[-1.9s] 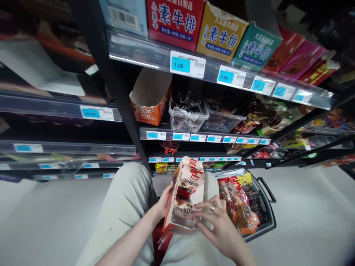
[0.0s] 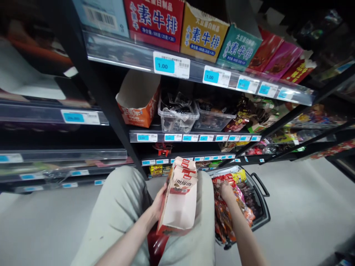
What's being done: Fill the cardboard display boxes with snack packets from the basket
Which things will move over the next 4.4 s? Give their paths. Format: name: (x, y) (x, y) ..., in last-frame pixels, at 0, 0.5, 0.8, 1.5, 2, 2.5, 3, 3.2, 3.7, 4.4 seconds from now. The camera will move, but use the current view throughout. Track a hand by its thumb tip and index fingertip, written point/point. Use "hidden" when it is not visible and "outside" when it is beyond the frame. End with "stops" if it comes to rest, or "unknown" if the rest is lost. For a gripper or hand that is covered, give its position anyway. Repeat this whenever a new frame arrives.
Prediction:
red and cream snack packet: (183, 183) (184, 183) (182, 187) (257, 207) (222, 189) hidden hidden hidden hidden hidden
red and cream snack packet: hidden hidden hidden (183, 180) (182, 180) (183, 180) (182, 182) (200, 188) (214, 187) (224, 186)

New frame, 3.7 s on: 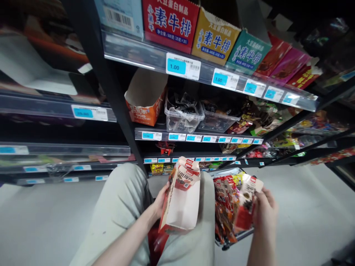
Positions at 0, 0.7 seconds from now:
red and cream snack packet: (216, 188) (225, 188)

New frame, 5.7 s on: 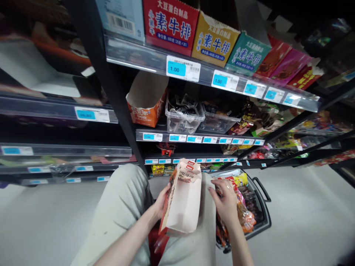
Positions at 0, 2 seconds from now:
right hand: (213, 186)/(211, 184) (212, 178)/(211, 175)

